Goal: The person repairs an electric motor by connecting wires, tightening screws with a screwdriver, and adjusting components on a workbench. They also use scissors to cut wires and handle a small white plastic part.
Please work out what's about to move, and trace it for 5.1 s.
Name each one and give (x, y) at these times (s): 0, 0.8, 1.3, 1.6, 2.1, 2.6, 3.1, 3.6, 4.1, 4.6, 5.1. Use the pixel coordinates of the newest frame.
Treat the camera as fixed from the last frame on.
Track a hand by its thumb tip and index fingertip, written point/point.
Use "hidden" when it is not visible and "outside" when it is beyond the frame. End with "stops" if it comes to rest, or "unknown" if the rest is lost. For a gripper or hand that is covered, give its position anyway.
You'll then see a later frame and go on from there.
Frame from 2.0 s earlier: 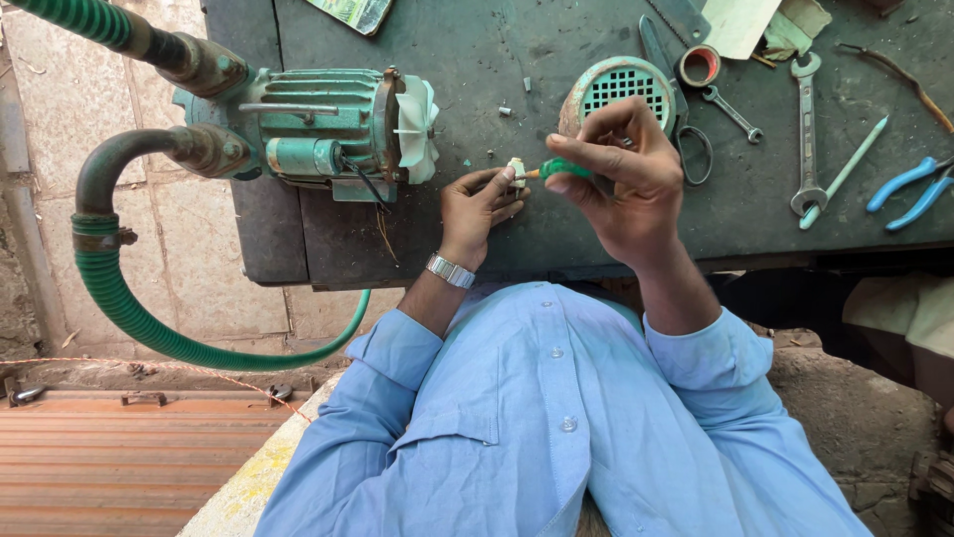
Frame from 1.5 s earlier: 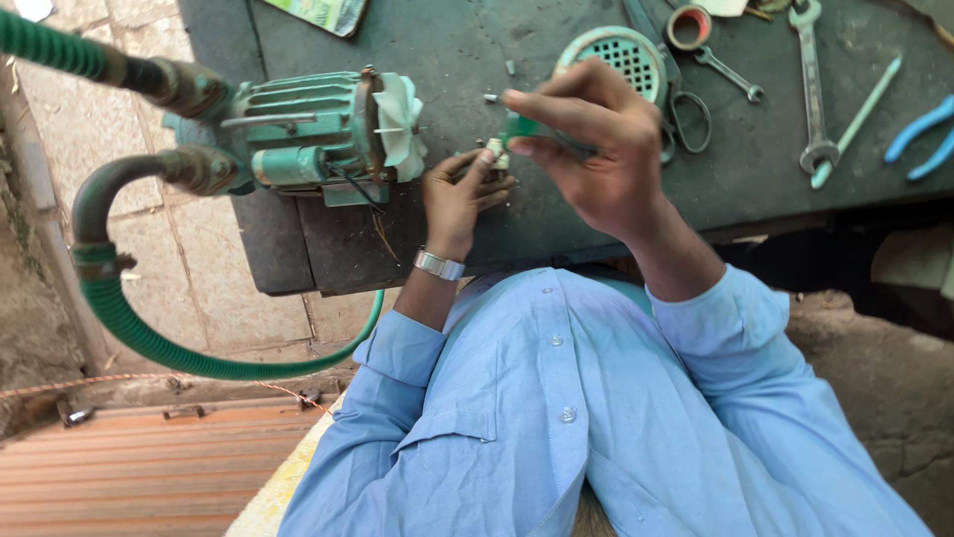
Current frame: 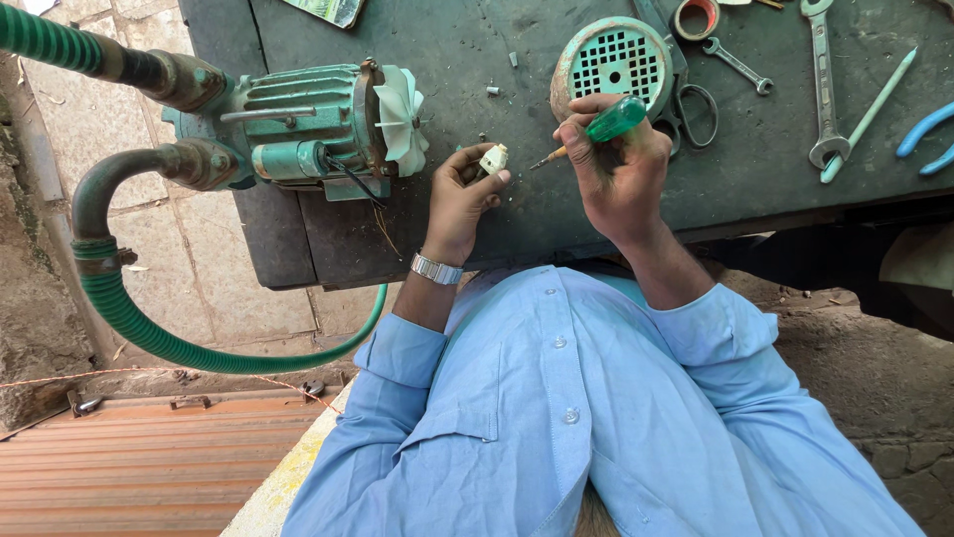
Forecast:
green-handled screwdriver: (596, 131) (606, 121) (604, 122) (599, 119) (562, 140) (548, 136) (560, 134) (553, 137) (553, 141) (550, 142) (546, 150)
white plastic plug shell: (493, 160) (498, 151) (502, 152) (491, 143) (515, 153) (519, 151) (529, 150) (522, 155) (518, 159) (514, 165) (509, 172)
left hand: (503, 167)/(496, 147) (484, 157)/(510, 145) (485, 156)/(514, 147) (489, 151)/(497, 141) (521, 167)/(510, 140) (511, 166)/(506, 145) (489, 161)/(488, 152) (528, 180)/(510, 142) (524, 179)/(514, 147) (518, 185)/(510, 155) (513, 190)/(507, 161)
right hand: (566, 124)/(577, 104) (577, 117)/(577, 98) (573, 120)/(573, 104) (567, 120)/(567, 101) (532, 146)/(549, 143) (518, 152)/(520, 149) (528, 145)/(531, 142) (520, 153)/(521, 147) (524, 164)/(519, 152) (519, 171)/(518, 159) (517, 178)/(514, 166)

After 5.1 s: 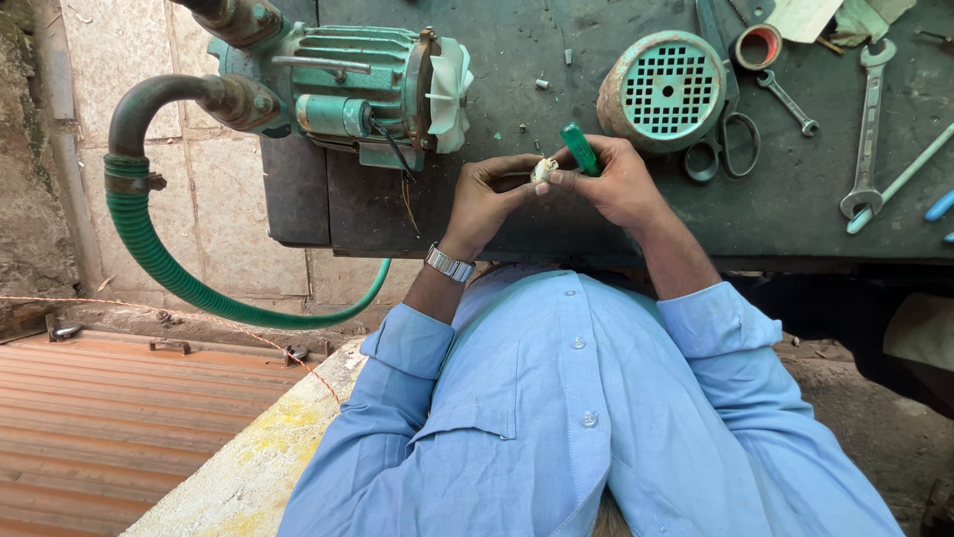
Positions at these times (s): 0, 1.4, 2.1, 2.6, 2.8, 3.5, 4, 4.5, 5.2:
green-handled screwdriver: (584, 155) (579, 146) (612, 159) (622, 166) (587, 177) (605, 189) (848, 323) (688, 253) (576, 189)
white plastic plug shell: (543, 172) (532, 160) (510, 177) (497, 183) (517, 196) (539, 200) (663, 272) stops
left hand: (544, 190)/(542, 160) (542, 172)/(538, 146) (542, 176)/(539, 151) (527, 185)/(525, 157) (536, 195)/(534, 166) (547, 189)/(549, 165) (739, 264)/(758, 237) (742, 218)/(767, 172) (719, 287)/(734, 257)
right hand: (551, 179)/(549, 167) (551, 159)/(554, 149) (585, 166)/(588, 165) (593, 172)/(596, 163) (561, 186)/(568, 174) (588, 194)/(599, 175) (815, 303)/(834, 306) (677, 248)/(671, 249) (552, 175)/(554, 178)

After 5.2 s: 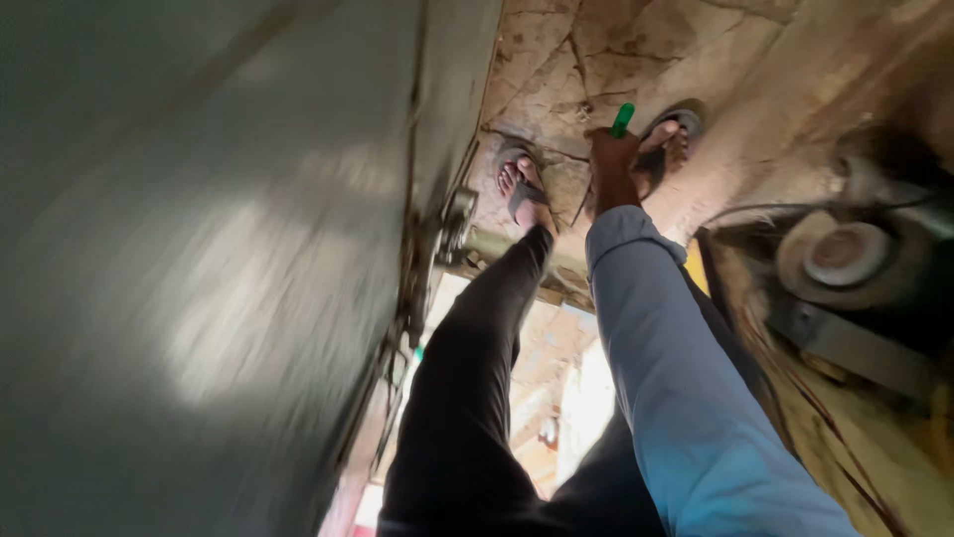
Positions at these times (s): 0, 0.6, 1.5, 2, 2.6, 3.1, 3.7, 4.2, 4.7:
green-handled screwdriver: (620, 125) (603, 75) outside (785, 535) (550, 448) (465, 404) (487, 385) (502, 386) (580, 241)
two-pin plug insert: hidden hidden outside (738, 424) (555, 390) (487, 356) (496, 339) (513, 339) (515, 302)
left hand: (476, 294)/(427, 268) (522, 287)/(486, 263) (924, 440)/outside (681, 441)/(709, 415) (522, 410)/(505, 401) (450, 370)/(436, 360) (448, 361)/(435, 352) (471, 358)/(467, 348) (488, 313)/(491, 305)
right hand: (581, 112)/(591, 114) (561, 65)/(587, 74) outside (719, 460)/(735, 443) (546, 404)/(536, 394) (476, 365)/(469, 361) (492, 362)/(493, 341) (506, 365)/(504, 345) (604, 246)/(603, 203)

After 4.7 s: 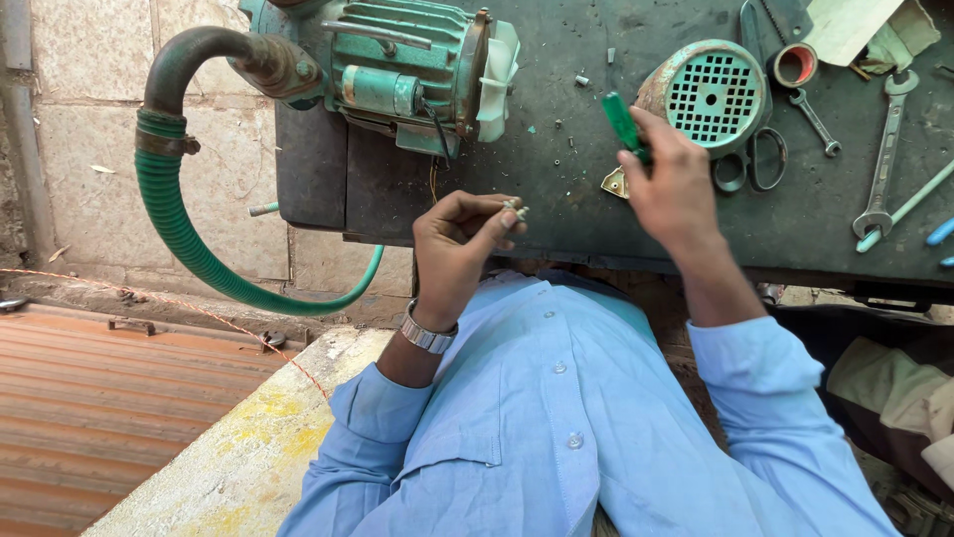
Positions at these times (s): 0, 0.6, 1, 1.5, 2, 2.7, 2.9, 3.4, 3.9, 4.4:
green-handled screwdriver: (626, 130) (592, 122) (605, 131) stops
two-pin plug insert: (516, 213) (485, 242) (525, 186) (536, 182) stops
left hand: (508, 213)/(506, 207) (477, 243)/(476, 231) (521, 194)/(513, 183) (419, 218)/(431, 206) (421, 222)/(431, 208) (445, 203)/(450, 179) (454, 194)/(453, 182) stops
right hand: (619, 150)/(635, 104) (602, 141)/(612, 118) (572, 175)/(576, 162) (571, 197)/(573, 187) (470, 199)/(468, 191) (473, 201)/(486, 205) (490, 195)/(490, 196) (466, 194)/(465, 187) (465, 204)/(468, 197) (454, 198)/(461, 197)

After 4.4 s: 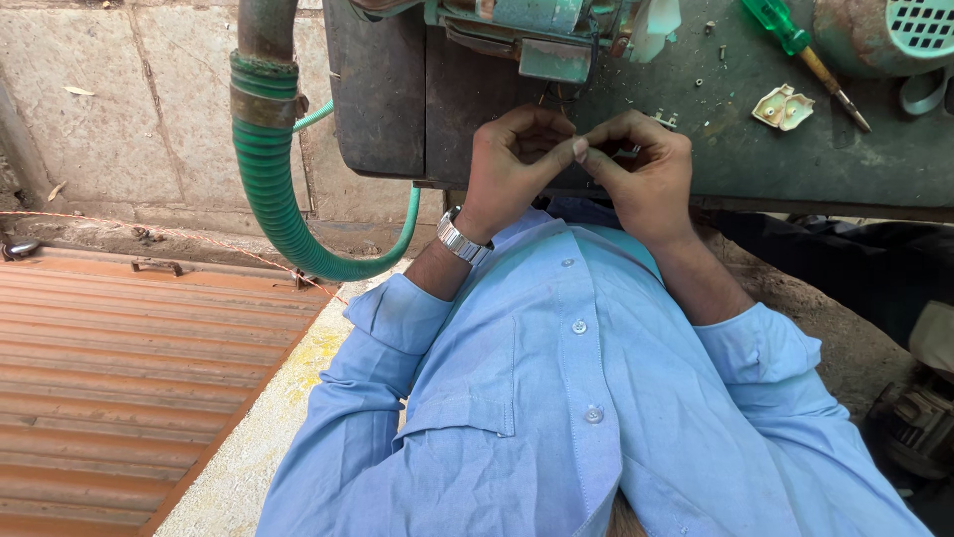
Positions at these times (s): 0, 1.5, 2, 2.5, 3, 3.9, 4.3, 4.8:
large metal scissors: (927, 92) hidden hidden hidden hidden hidden hidden (920, 58)
thin motor lead wires: (568, 122) (587, 117) (586, 112) (583, 116) (586, 110) (584, 113) (584, 108) (558, 111)
left hand: (578, 146)/(571, 130) (571, 151)/(577, 137) (570, 149)/(567, 124) (564, 147)/(564, 137) (576, 149)/(580, 125) (562, 155)/(574, 134) (568, 137)/(572, 126) (553, 138)/(548, 132)
right hand: (578, 148)/(587, 146) (581, 156)/(592, 147) (587, 147)/(595, 139) (584, 149)/(594, 142) (584, 148)/(594, 141) (583, 150)/(593, 137) (637, 141)/(645, 137) (864, 106)/(898, 92)

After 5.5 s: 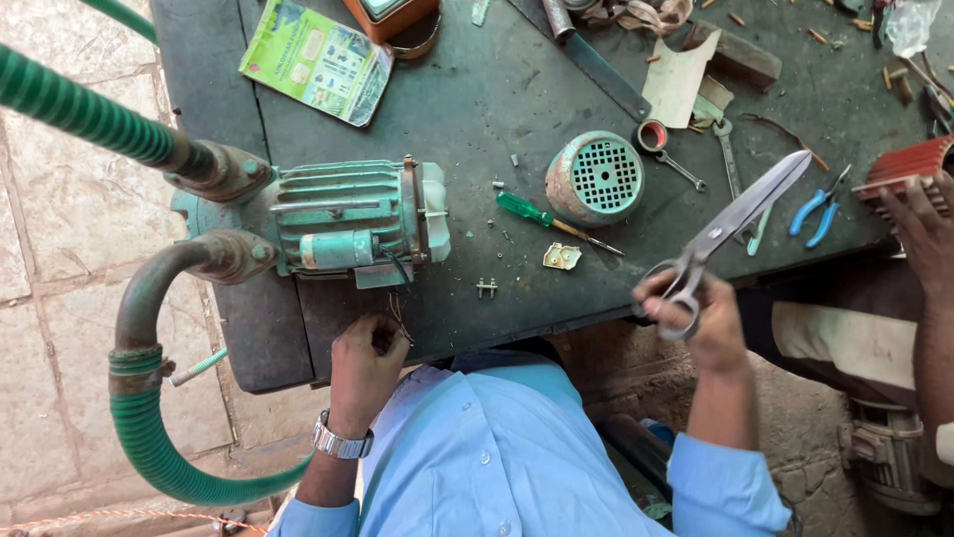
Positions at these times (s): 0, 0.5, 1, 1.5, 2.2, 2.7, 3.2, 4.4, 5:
large metal scissors: (704, 246) (546, 325) (503, 342) (499, 349) (501, 342) (488, 335) (468, 329) (463, 328) (501, 321)
thin motor lead wires: (398, 312) (416, 301) (424, 297) (419, 296) (417, 293) (419, 294) (408, 295) (409, 287) (419, 291)
left hand: (402, 334)/(395, 330) (420, 306)/(424, 311) (423, 307)/(428, 304) (426, 307)/(430, 304) (428, 307)/(426, 302) (434, 310)/(433, 303) (433, 318)/(431, 310) (427, 319)/(422, 314) (430, 320)/(421, 305)
right hand: (653, 309)/(654, 288) (551, 384)/(545, 364) (529, 399)/(527, 383) (523, 403)/(530, 388) (528, 392)/(520, 376) (516, 383)/(510, 369) (490, 376)/(492, 365) (489, 386)/(496, 359) (535, 377)/(523, 356)

